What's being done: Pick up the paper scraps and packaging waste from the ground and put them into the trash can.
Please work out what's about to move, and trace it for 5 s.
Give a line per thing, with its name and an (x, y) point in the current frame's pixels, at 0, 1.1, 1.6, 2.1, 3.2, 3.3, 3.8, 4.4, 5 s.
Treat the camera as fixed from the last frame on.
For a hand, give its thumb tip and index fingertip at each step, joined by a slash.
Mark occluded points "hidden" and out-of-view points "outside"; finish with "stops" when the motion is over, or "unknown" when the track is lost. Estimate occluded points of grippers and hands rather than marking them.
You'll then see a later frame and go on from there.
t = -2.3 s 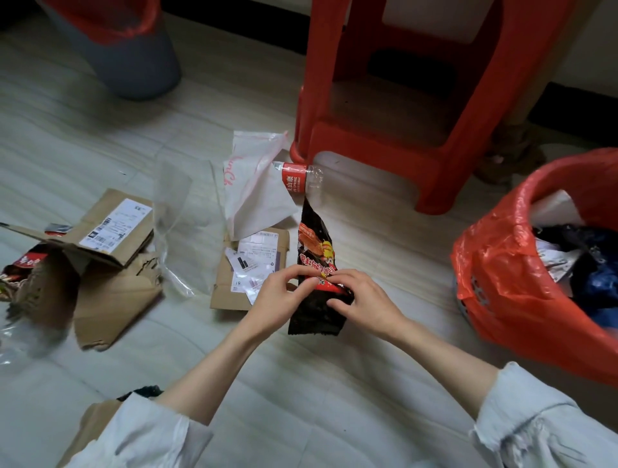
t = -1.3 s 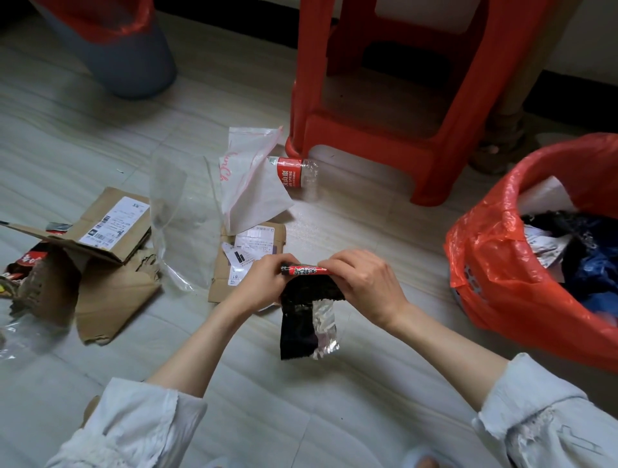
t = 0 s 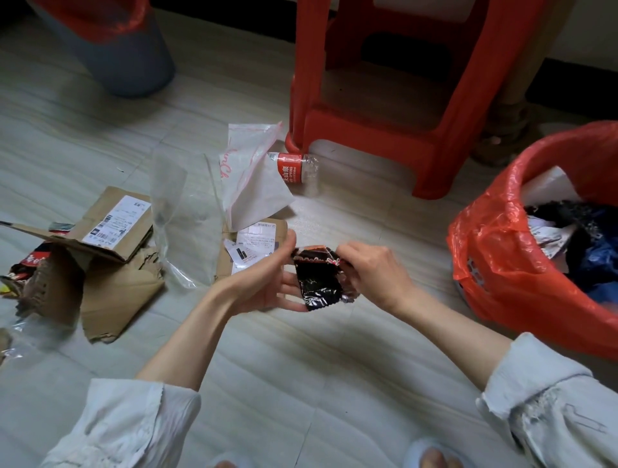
black snack wrapper: (320, 277) (353, 224) (548, 123) outside (549, 205) (510, 226) (543, 287) (548, 295) hidden
left hand: (300, 234)/(323, 266) (334, 231)/(355, 207) (505, 142)/(536, 133) (560, 221)/(552, 172) (551, 223)/(545, 153) (552, 223)/(546, 153) (548, 221)/(542, 158) (549, 220)/(542, 159) (497, 200)/(480, 163)
right hand: (341, 259)/(342, 261) (359, 208)/(352, 216) (550, 122)/(529, 109) outside (562, 179)/(550, 177) (523, 212)/(518, 203) (552, 283)/(536, 276) (563, 279)/(561, 283) (577, 163)/(557, 166)

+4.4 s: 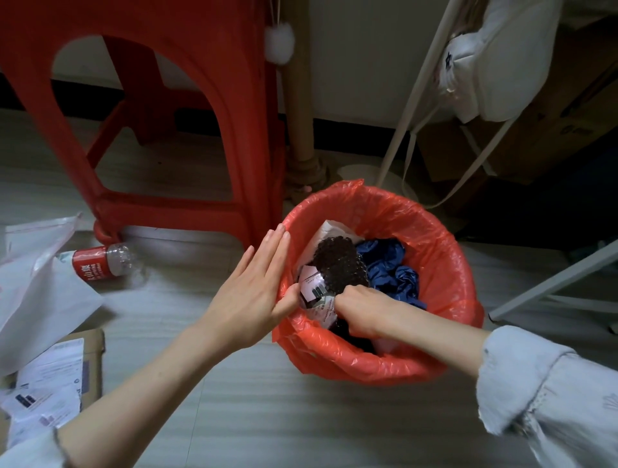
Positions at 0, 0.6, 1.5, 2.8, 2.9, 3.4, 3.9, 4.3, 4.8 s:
white paper label scrap: (29, 403) (29, 403) (78, 407) (40, 394) (42, 400) (86, 338) (331, 269) (311, 282) (311, 282)
large clear plastic bag: outside outside outside outside outside outside (136, 264) (75, 286) (34, 332)
left hand: (296, 284)/(287, 226) (247, 279)/(245, 238) (54, 426)/(56, 409) outside/(1, 418) outside outside (83, 268)/(80, 248) (75, 304)/(81, 276) (54, 323)/outside
right hand: (352, 312)/(352, 317) (295, 234)/(294, 233) (85, 392)/(85, 360) (10, 397)/(37, 392) (18, 402)/(28, 408) (68, 318)/(55, 316) (344, 243)/(361, 225) (59, 364)/(93, 230) (116, 326)/(103, 317)

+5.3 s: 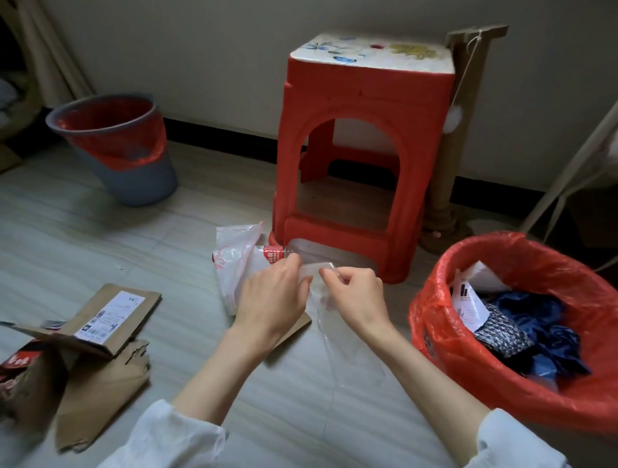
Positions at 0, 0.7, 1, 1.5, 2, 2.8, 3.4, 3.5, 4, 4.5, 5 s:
large clear plastic bag: (333, 309) (321, 322) (312, 325) (307, 332) (299, 337) (355, 284) (496, 288) (479, 300) (465, 333) (444, 332) hidden
left hand: (307, 270)/(295, 271) (310, 305)/(289, 297) (306, 309)/(288, 305) (291, 311)/(300, 306) (283, 321)/(286, 309) (349, 313)/(360, 286) (476, 335)/(448, 270) (470, 335)/(444, 269) (476, 345)/(456, 313) (469, 346)/(444, 318) (476, 352)/(452, 322)
right hand: (327, 269)/(342, 294) (319, 279)/(310, 295) (313, 302)/(297, 310) (291, 327)/(306, 320) (292, 345)/(301, 333) (351, 271)/(338, 275) (491, 290)/(498, 296) (471, 294)/(483, 303) (458, 321)/(475, 329) (430, 312)/(440, 321) (442, 324)/(440, 327)

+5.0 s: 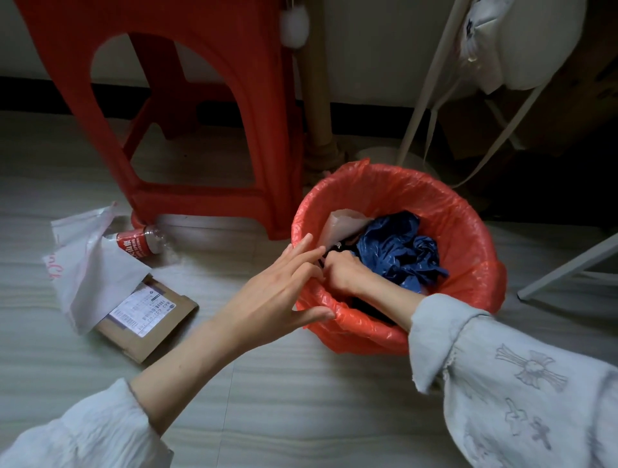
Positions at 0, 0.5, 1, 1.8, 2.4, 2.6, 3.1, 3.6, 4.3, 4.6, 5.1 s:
white zip bag with pink print: (93, 268) (93, 268) (93, 268) (82, 280) (125, 360) (122, 365) (127, 355) (114, 362) (149, 310) (207, 257) (394, 207)
left hand: (336, 313)/(319, 279) (306, 292)/(298, 235) (120, 307)/(121, 282) (79, 401)/(67, 358) (79, 375)/(69, 349) (75, 374)/(89, 359) (83, 369)/(63, 369) (82, 352)/(94, 338) (79, 347)/(98, 325) (142, 310)/(181, 260) (325, 268)/(318, 224)
right hand: (322, 278)/(323, 280) (346, 248)/(342, 258) (148, 261)/(149, 263) (91, 309)/(91, 321) (147, 365)/(145, 332) (119, 393)/(102, 317) (111, 340)/(122, 336) (108, 397)/(73, 371) (113, 311)/(104, 321) (169, 257)/(165, 268) (402, 198)/(410, 202)

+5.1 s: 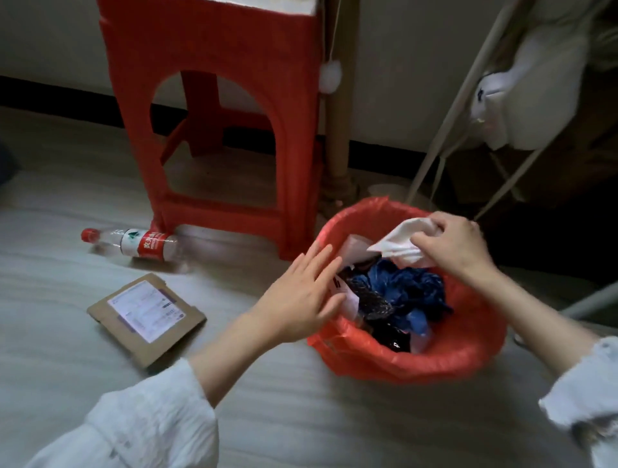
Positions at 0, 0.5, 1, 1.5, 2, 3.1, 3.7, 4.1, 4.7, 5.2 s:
white zip bag with pink print: (406, 242) (385, 250) (388, 264) (384, 279) (380, 283) hidden hidden hidden hidden hidden
left hand: (344, 290)/(338, 250) (343, 291)/(337, 257) (339, 289)/(336, 272) (337, 292)/(332, 265) (338, 291)/(333, 263) outside outside outside outside outside
right hand: (415, 235)/(422, 239) (398, 250)/(392, 243) (392, 264)/(396, 251) (396, 278)/(392, 268) (392, 297)/(384, 296) (21, 403)/outside outside outside outside outside

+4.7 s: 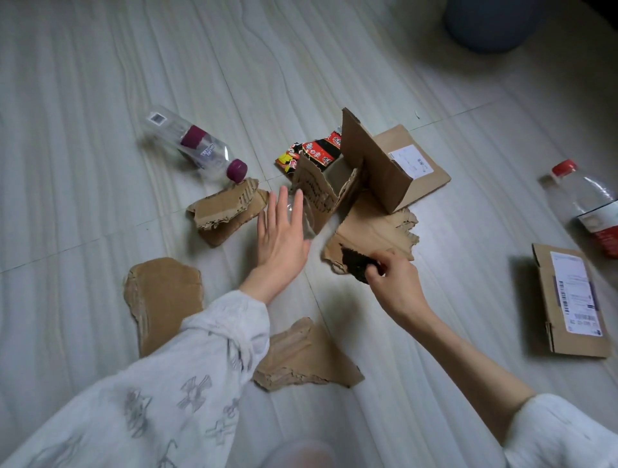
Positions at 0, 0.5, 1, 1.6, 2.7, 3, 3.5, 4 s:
small black wrapper scrap: (358, 264) (304, 154) (308, 169) (307, 149) hidden outside hidden hidden
red, black and yellow snack wrapper: (311, 152) (311, 152) (312, 153) (306, 125) hidden outside outside outside
small clear plastic wrapper: (297, 210) (292, 246) (301, 252) (294, 236) hidden hidden outside outside
left hand: (307, 235)/(296, 190) (280, 248)/(283, 219) (301, 256)/(282, 216) (288, 254)/(283, 222) unknown
right hand: (372, 262)/(361, 258) (318, 149)/(310, 146) (300, 171)/(303, 172) (328, 135)/(309, 111) unknown

